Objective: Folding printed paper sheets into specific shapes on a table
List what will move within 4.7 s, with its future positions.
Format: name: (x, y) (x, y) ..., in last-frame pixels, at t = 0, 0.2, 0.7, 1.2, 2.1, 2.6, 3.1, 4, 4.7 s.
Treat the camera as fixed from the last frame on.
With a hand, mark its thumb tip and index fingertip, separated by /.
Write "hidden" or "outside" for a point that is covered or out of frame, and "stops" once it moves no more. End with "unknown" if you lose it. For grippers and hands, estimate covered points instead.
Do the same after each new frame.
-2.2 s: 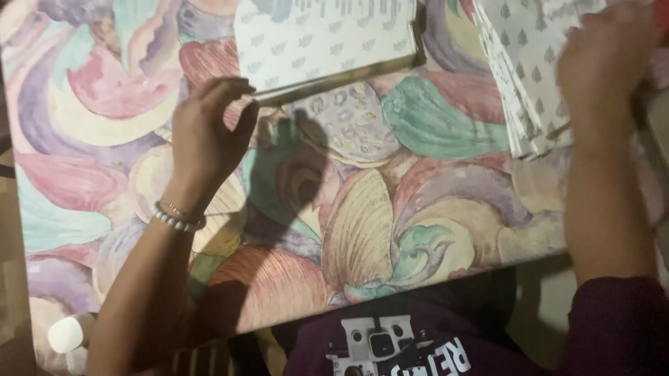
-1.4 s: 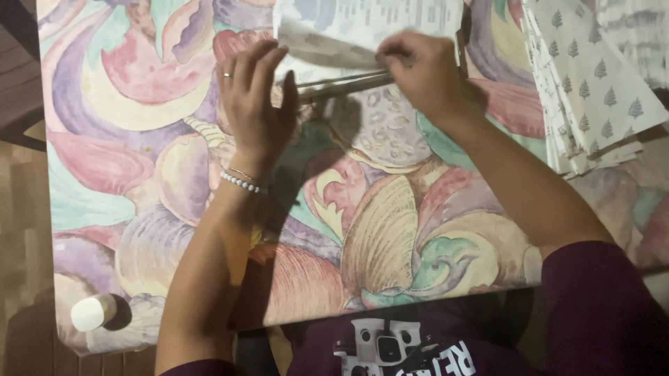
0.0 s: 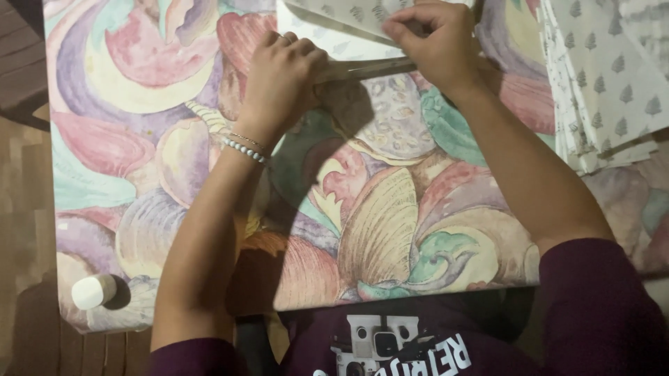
white leaf-printed paper sheets: (350, 16) (348, 11) (351, 4) (368, 153) (380, 132) (378, 129) (382, 129) (378, 124) (389, 135)
left hand: (305, 64)/(311, 74) (289, 55)/(304, 76) outside (322, 141)/(318, 136) (302, 145)/(299, 131) (300, 142)/(296, 136) (294, 154)/(294, 131) (296, 142)/(302, 132) (295, 146)/(298, 132)
right hand: (382, 24)/(386, 23) (378, 31)/(384, 27) (391, 30)/outside (390, 196)/(368, 190) (445, 138)/(500, 72) (442, 141)/(498, 68) (439, 144)/(471, 87) (441, 142)/(456, 121) (441, 137)/(461, 116)

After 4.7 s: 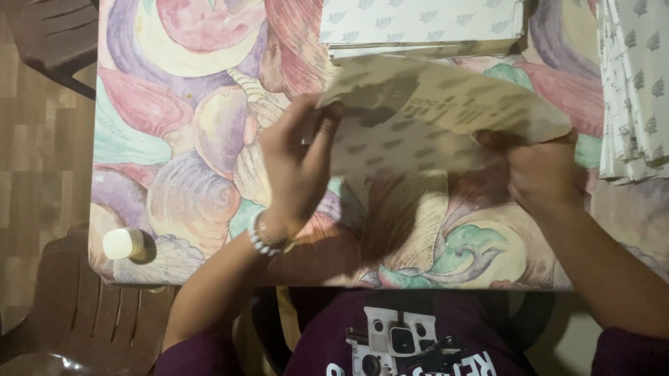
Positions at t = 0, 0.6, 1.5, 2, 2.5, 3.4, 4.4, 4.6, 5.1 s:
white leaf-printed paper sheets: (429, 115) (422, 98) (426, 107) (428, 105) (423, 95) (412, 107) (398, 102) (403, 122) (412, 206)
left hand: (339, 111)/(341, 99) (346, 120)/(355, 102) (352, 123)/(347, 92) (348, 119)/(353, 118) (328, 111)/(334, 105) (325, 118)/(333, 110) (328, 123)/(339, 108) (330, 137)/(339, 130) (359, 168)/(340, 138)
right hand: (479, 125)/(502, 105) (480, 134)/(500, 100) (469, 133)/(490, 103) (482, 127)/(500, 103) (483, 125)/(506, 106) (564, 85)/(560, 60) (441, 53)/(453, 65) (439, 63)/(457, 75) (392, 144)/(390, 145)

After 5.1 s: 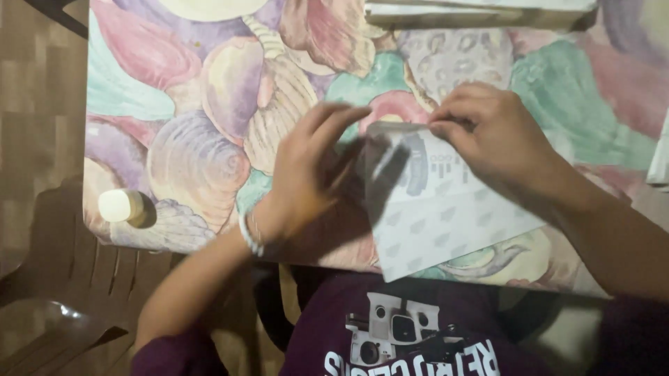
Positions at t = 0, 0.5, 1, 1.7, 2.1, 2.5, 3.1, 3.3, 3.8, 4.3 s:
left hand: (400, 150)/(380, 113) (386, 123)/(397, 121) (379, 128)/(382, 127) (385, 150)/(386, 141) (354, 158)/(368, 139) (373, 178)/(412, 146) (396, 141)/(387, 148) (389, 143)/(385, 147) (355, 168)/(359, 157) (397, 174)/(426, 134)
right hand: (431, 124)/(428, 124) (425, 125)/(426, 125) (447, 131)/(434, 124) (466, 145)/(420, 131) (462, 149)/(422, 134) (463, 148)/(423, 137) (480, 147)/(424, 129) (472, 148)/(421, 130) (465, 147)/(420, 130) (460, 151)/(443, 151)

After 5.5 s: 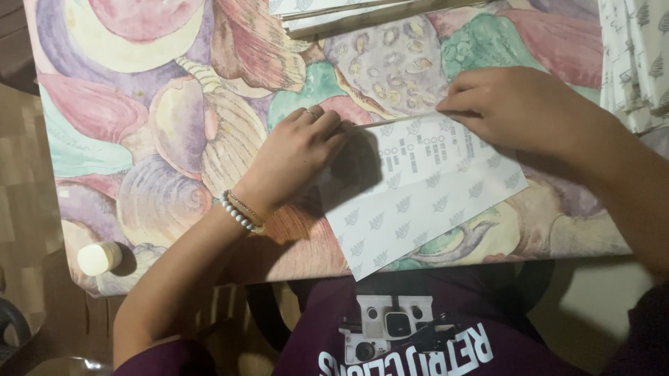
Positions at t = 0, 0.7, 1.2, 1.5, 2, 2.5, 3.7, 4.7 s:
left hand: (330, 143)/(343, 136) (328, 150)/(351, 122) (339, 158)/(358, 127) (338, 162)/(356, 128) (342, 161)/(368, 127) (357, 175)/(366, 133) (405, 152)/(426, 114) (415, 156)/(440, 124)
right hand: (454, 114)/(438, 112) (477, 124)/(447, 110) (493, 131)/(437, 119) (508, 130)/(425, 116) (485, 130)/(413, 120) (488, 129)/(400, 120) (515, 133)/(484, 125) (514, 140)/(503, 145)

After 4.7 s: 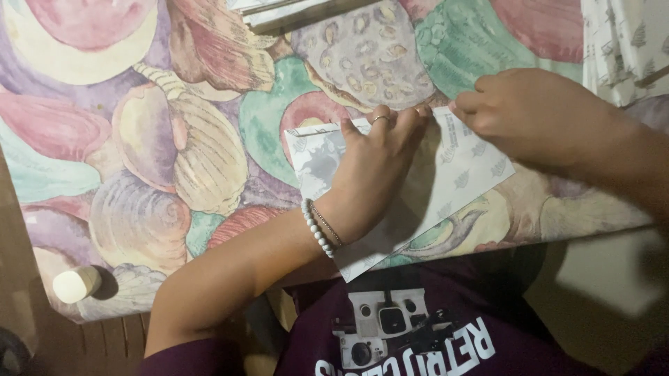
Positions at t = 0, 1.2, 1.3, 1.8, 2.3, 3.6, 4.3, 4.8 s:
white leaf-printed paper sheets: (408, 180) (402, 177) (398, 177) (399, 177) (412, 180) (454, 18) outside (443, 109)
left hand: (398, 147)/(421, 111) (373, 146)/(380, 109) (351, 152)/(357, 119) (341, 171)/(332, 116) (402, 147)/(413, 95) (380, 26)/outside (374, 68)/(364, 16) (316, 106)/(317, 91)
right hand: (498, 122)/(487, 128) (524, 117)/(476, 105) (528, 116)/(475, 106) (539, 120)/(486, 105) (572, 118)/(545, 85) (469, 41)/outside (450, 33)/outside (438, 87)/(367, 55)

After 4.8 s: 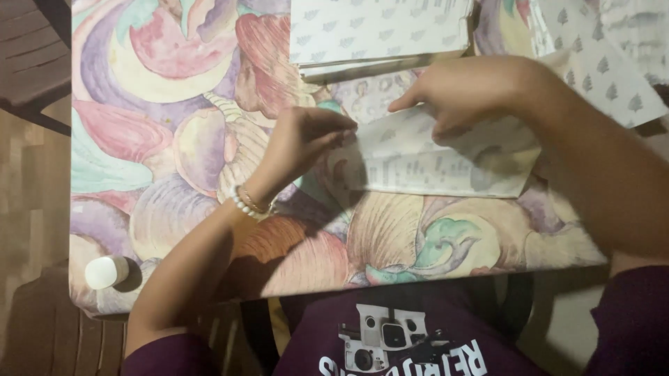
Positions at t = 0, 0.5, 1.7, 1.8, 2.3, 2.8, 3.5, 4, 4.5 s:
white leaf-printed paper sheets: (450, 146) (429, 136) (455, 169) (454, 167) (448, 166) (447, 166) (442, 166) (443, 167) (437, 166)
left hand: (352, 137)/(355, 126) (341, 133)/(348, 130) (364, 206)/(361, 199) (361, 206)/(361, 198) (356, 248)/(362, 202) (345, 235)/(360, 200) (357, 202)/(362, 194) (355, 212)/(359, 203) (363, 222)/(349, 212)
right hand: (444, 132)/(392, 107) (397, 176)/(386, 162) (401, 214)/(398, 201) (403, 201)/(399, 192) (412, 196)/(401, 194) (408, 201)/(402, 189) (420, 197)/(408, 193) (384, 206)/(380, 167) (456, 145)/(474, 175)

